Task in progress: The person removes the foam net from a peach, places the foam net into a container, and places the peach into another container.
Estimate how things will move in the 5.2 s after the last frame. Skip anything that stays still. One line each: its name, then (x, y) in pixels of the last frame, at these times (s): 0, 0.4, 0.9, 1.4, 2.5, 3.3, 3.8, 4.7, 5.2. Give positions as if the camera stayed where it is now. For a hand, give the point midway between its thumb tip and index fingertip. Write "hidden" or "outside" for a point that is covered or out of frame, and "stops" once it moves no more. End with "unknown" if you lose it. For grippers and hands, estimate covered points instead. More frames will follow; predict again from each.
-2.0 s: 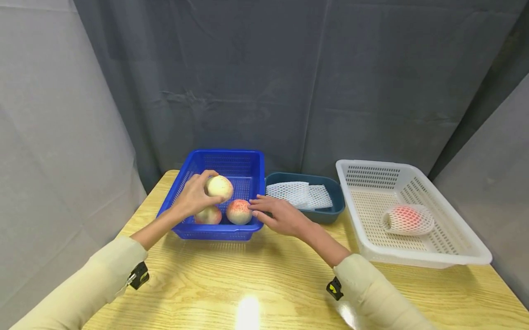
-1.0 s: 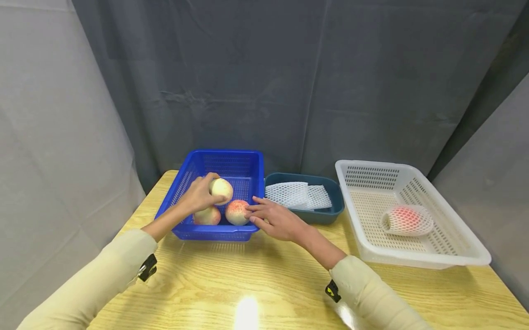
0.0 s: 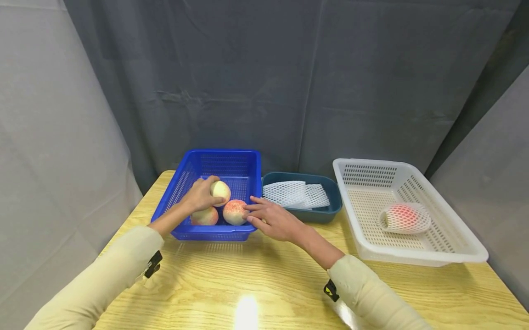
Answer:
pale yellow peach: (219, 193) (219, 194) (220, 195) (219, 196) (219, 198) (215, 198) (213, 198) (210, 198) (206, 199)
left hand: (231, 189) (231, 190) (232, 191) (231, 193) (232, 195) (225, 192) (221, 190) (214, 182) (220, 174)

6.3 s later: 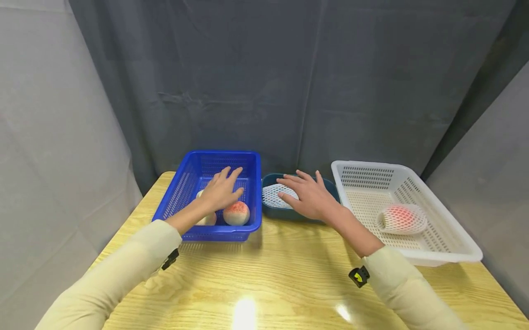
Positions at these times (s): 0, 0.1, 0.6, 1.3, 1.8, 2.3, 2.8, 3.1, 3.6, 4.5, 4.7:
right hand: (285, 187) (288, 187) (302, 187) (325, 190) (340, 195) (351, 199) (361, 200) (363, 203) (372, 205) (389, 214) (391, 216)

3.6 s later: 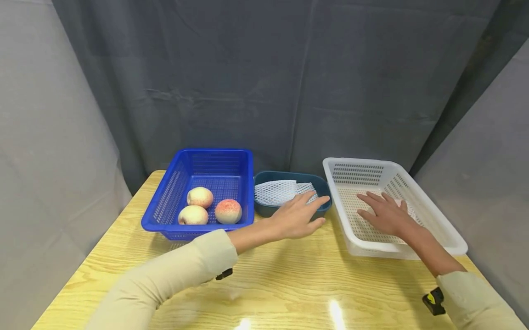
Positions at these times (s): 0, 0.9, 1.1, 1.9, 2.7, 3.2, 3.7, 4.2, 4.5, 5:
red peach: (393, 213) (393, 213) (393, 213) (392, 216) (393, 215) (392, 216) (393, 216) (395, 213) (394, 209) (388, 200)
white foam net: (411, 213) (411, 213) (411, 213) (389, 215) (391, 212) (392, 214) (394, 215) (398, 212) (402, 209) (399, 201)
left hand: (333, 207) (355, 219) (360, 222) (370, 231) (371, 238) (372, 238) (372, 238) (372, 237) (366, 232) (345, 224)
right hand: (363, 202) (379, 210) (381, 212) (386, 213) (387, 216) (387, 216) (388, 218) (389, 213) (387, 209) (379, 199)

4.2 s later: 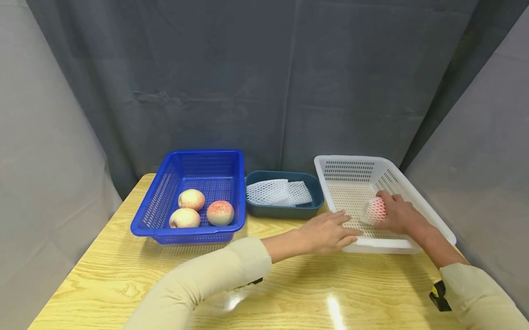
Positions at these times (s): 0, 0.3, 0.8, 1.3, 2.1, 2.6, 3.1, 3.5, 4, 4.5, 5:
red peach: (380, 210) (378, 205) (372, 196) (354, 192) (327, 197) (310, 207) (302, 218) (297, 229) (292, 241) (286, 247) (286, 248)
white foam net: (375, 210) (374, 205) (367, 196) (350, 192) (323, 198) (306, 208) (299, 219) (293, 229) (288, 242) (283, 248) (284, 248)
left hand: (363, 234) (357, 229) (337, 221) (320, 219) (301, 223) (295, 230) (292, 239) (284, 243) (275, 242) (272, 242) (270, 242)
right hand: (380, 209) (377, 205) (369, 196) (354, 192) (329, 197) (312, 205) (305, 216) (300, 226) (297, 238) (291, 242) (290, 241)

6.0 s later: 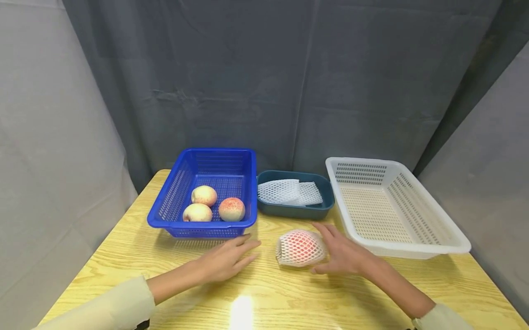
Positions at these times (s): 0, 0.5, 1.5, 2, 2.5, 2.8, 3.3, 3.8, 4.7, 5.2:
red peach: (299, 248) (299, 248) (298, 248) (296, 249) (297, 247) (298, 240) (301, 227) (298, 223) (291, 227) (283, 228)
white foam net: (300, 248) (300, 248) (296, 249) (294, 249) (294, 248) (295, 241) (298, 227) (295, 223) (291, 228) (292, 228)
left hand: (265, 246) (251, 253) (260, 252) (275, 249) (284, 245) (284, 236) (283, 224) (286, 221) (295, 230) (290, 230)
right hand: (318, 243) (327, 246) (305, 243) (299, 245) (302, 244) (303, 238) (305, 225) (302, 221) (295, 224) (296, 225)

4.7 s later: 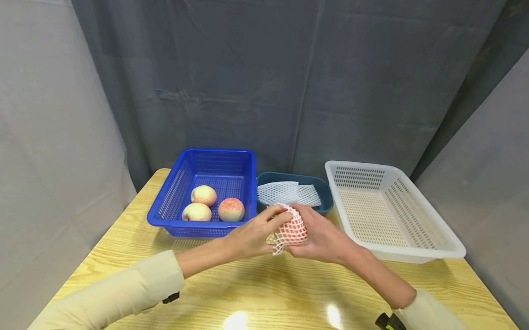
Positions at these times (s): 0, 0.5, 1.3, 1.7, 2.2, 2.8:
red peach: (290, 228) (282, 230) (263, 217) (256, 208) (247, 202) (239, 195)
white foam net: (290, 229) (291, 230) (302, 199) (302, 194) stops
left hand: (295, 231) (290, 231) (270, 219) (264, 210) (256, 204) (249, 199)
right hand: (295, 226) (296, 227) (315, 197) (315, 192) stops

